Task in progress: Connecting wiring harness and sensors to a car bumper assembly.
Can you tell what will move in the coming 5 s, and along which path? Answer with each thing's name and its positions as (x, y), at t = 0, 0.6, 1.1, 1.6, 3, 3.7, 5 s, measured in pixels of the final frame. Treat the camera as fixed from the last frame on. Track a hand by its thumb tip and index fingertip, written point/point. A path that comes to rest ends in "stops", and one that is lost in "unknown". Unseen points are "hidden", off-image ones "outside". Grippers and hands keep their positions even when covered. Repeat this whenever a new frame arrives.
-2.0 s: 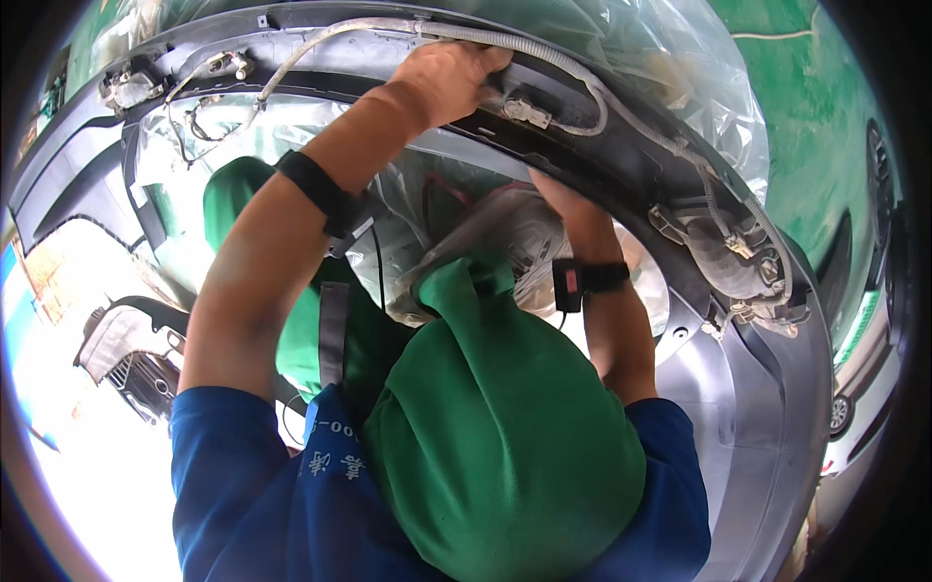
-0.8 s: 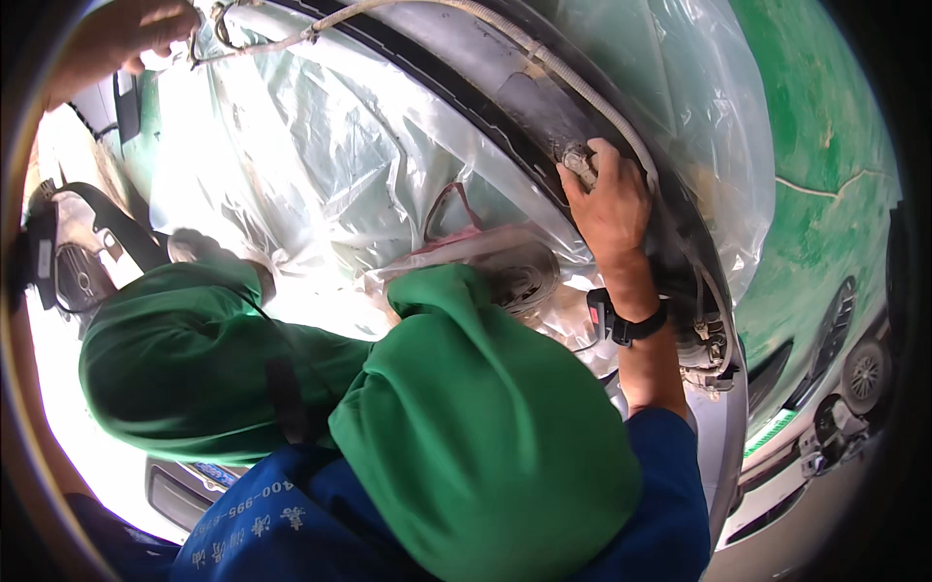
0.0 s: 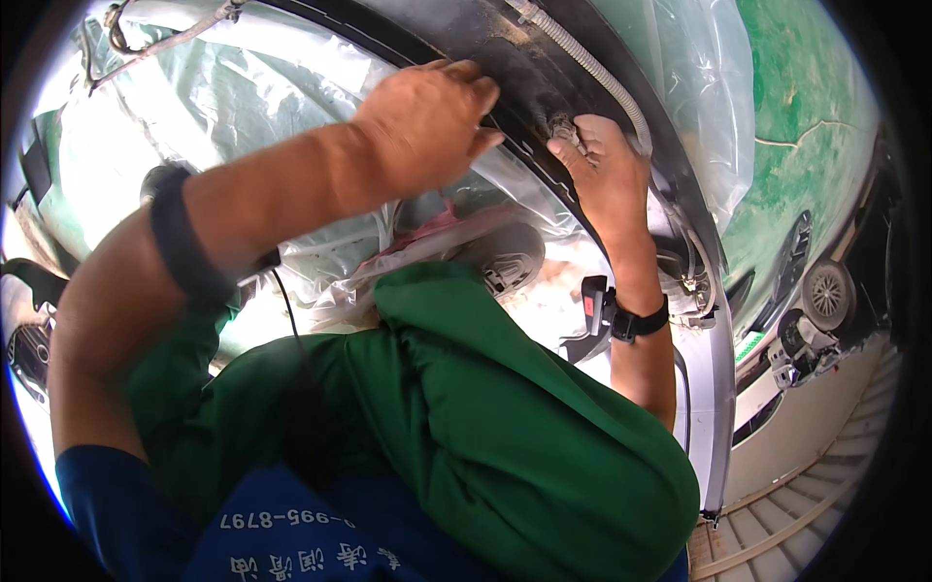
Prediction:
grey corrugated wiring harness with connectors: (561, 38) (551, 56) (611, 94) (629, 111) outside outside (290, 51)
left hand: (499, 131)/(496, 103) (540, 131)/(543, 116) (549, 116)/(542, 109) (547, 106)/(543, 100) (332, 83)/(381, 36) (195, 49)/(197, 18) unknown
right hand: (560, 146)/(581, 130) (551, 147)/(572, 136) (548, 139)/(569, 130) (557, 122)/(575, 126) (548, 128)/(551, 120) outside outside

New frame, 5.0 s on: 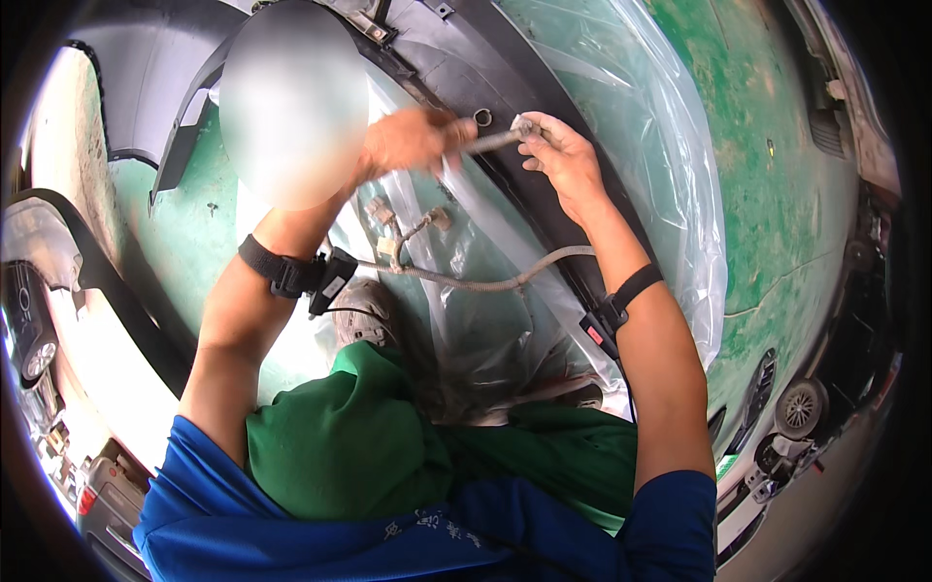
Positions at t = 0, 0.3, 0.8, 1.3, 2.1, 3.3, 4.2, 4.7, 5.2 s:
grey corrugated wiring harness with connectors: (536, 268) (530, 271) (524, 274) (529, 274) (523, 255) (485, 205) (494, 211) (486, 206) (491, 202)
left hand: (473, 136)/(458, 131) (506, 203)/(500, 200) (493, 187)/(474, 198) (409, 99)/(424, 94) (452, 88)/(484, 102) (452, 91)/(472, 93) stops
right hand: (526, 138)/(519, 124) (535, 130)/(513, 139) (505, 127)/(500, 127) (504, 120)/(501, 135) (498, 122)/(503, 150) (495, 120)/(500, 149) (494, 119)/(504, 149) (482, 114)/(498, 146) (483, 114)/(499, 142)

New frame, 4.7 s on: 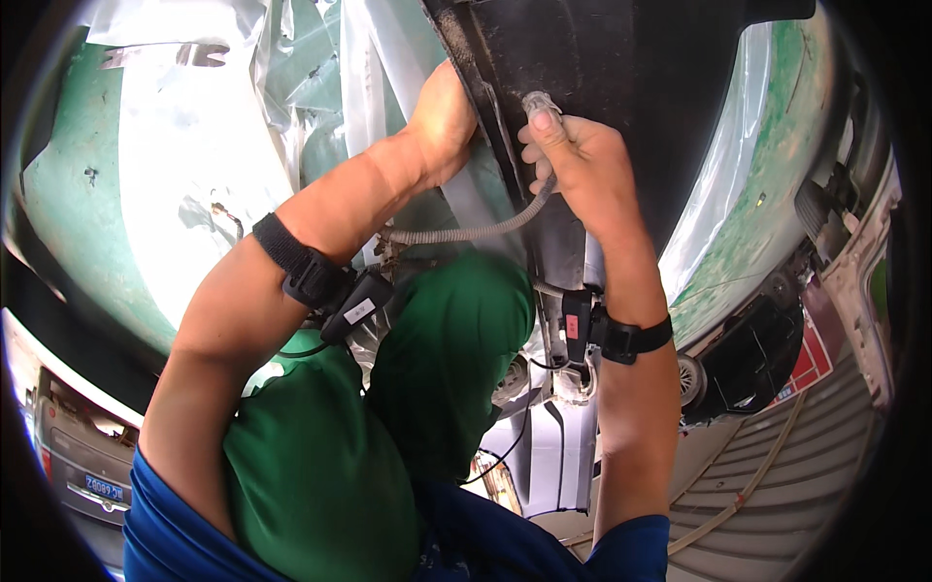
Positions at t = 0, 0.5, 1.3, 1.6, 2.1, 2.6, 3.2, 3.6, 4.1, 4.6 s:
left hand: (493, 48)/(526, 65) (492, 46)/(529, 57) (483, 47)/(512, 55) (486, 43)/(521, 57) (496, 32)/(544, 50) (478, 43)/(512, 49) (512, 32)/(553, 45) (498, 34)/(540, 59) (517, 30)/(559, 61) (507, 25)/(555, 54)
right hand: (532, 108)/(526, 140) (531, 102)/(531, 139) (532, 122)/(566, 112) (559, 103)/(526, 124) (544, 107)/(535, 135) (532, 131)/(571, 114) (553, 121)/(584, 99) (566, 111)/(538, 128) (567, 109)/(578, 101) (560, 99)/(559, 96)

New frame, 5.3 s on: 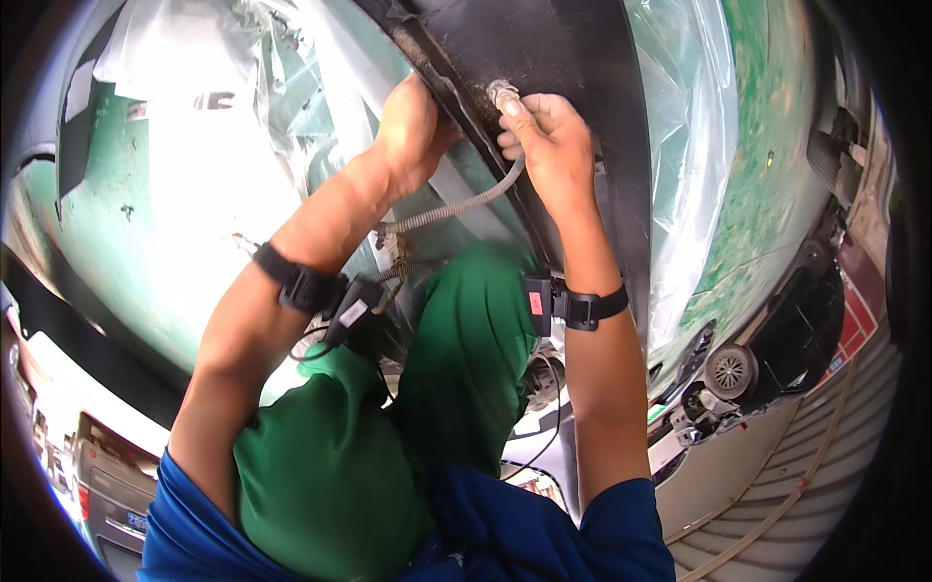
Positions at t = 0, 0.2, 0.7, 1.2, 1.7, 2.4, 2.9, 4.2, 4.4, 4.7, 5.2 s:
grey corrugated wiring harness with connectors: (463, 207) (459, 198) (452, 196) (458, 172) (456, 246) (539, 271) (545, 235) (508, 231) (499, 222) (523, 232) (486, 174)
left hand: (429, 77)/(464, 77) (459, 116)/(430, 122) (489, 108)/(473, 88) (494, 104)/(489, 90) (484, 109)/(490, 91) (476, 94)/(493, 69) (451, 81)/(448, 54) (330, 215)/(265, 167) (326, 223)/(289, 196) (358, 266)/(335, 269) (298, 304)/(291, 236)
right hand: (511, 106)/(514, 110) (515, 112)/(507, 128) (512, 112)/(499, 135) (497, 111)/(497, 137) (495, 109)/(490, 135) (642, 308)/(628, 295) (474, 432)/(463, 415) (648, 338)/(628, 326) (648, 337)/(627, 328) (646, 335)/(625, 327) (563, 361)/(562, 362)

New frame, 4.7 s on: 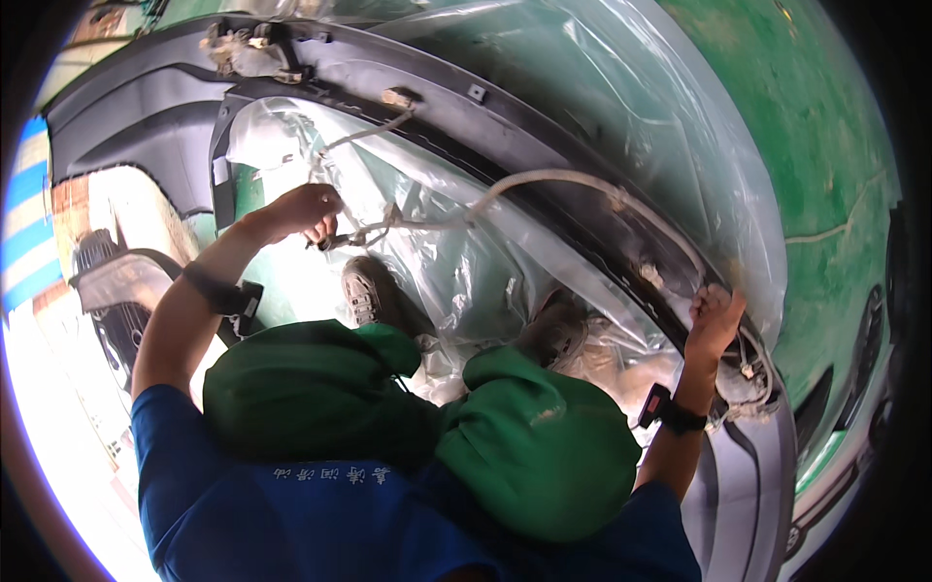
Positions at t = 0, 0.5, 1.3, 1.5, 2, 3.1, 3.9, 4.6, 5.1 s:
grey corrugated wiring harness with connectors: (502, 185) (502, 166) (501, 112) (550, 131) (516, 105) (426, 136) (306, 109) (297, 127) (276, 124)
left hand: (344, 218)/(339, 227) (340, 267)/(343, 230) (291, 170)/(302, 166) (271, 107)/(274, 109) outside (306, 125)/(297, 114) (275, 131)/(288, 111) (287, 115)/(290, 126) (258, 124)/(260, 115)
right hand: (742, 280)/(713, 278) (641, 341)/(642, 343) (641, 311)/(648, 307) (618, 278)/(632, 268) (625, 286)/(634, 279) (697, 220)/(699, 224) (314, 105)/(322, 112) (289, 112)/(295, 119) (289, 116)/(302, 123)

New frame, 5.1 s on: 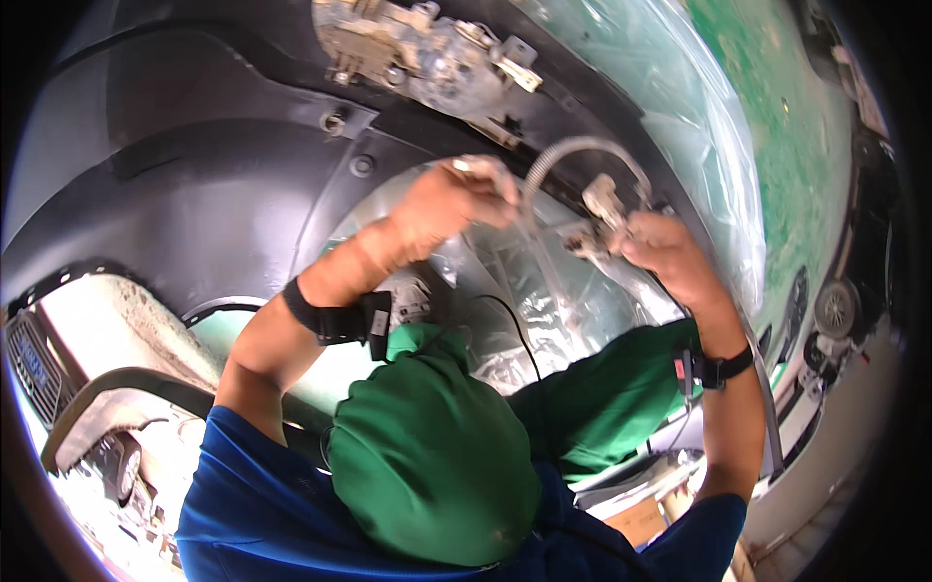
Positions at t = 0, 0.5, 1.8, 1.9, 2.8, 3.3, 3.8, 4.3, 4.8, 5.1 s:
grey corrugated wiring harness with connectors: (590, 244) (611, 241) (606, 237) (604, 239) (571, 234) (571, 240) (573, 234) stops
left hand: (510, 215)/(508, 199) (495, 221)/(488, 209) (485, 277)/(497, 279) (494, 260)/(497, 253) (583, 180)/(578, 173) (573, 194)/(562, 186) (578, 195)/(564, 191) (577, 198)/(563, 195) (579, 195)/(565, 190) (590, 186)/(574, 174)
right hand: (626, 248)/(617, 250) (654, 288)/(637, 269) (631, 254)/(632, 254) (630, 226)/(634, 219) (593, 194)/(589, 194) (598, 194)/(593, 203) (595, 193)/(591, 201) (596, 196)/(592, 207) (600, 198)/(600, 206) (596, 202)/(597, 200)

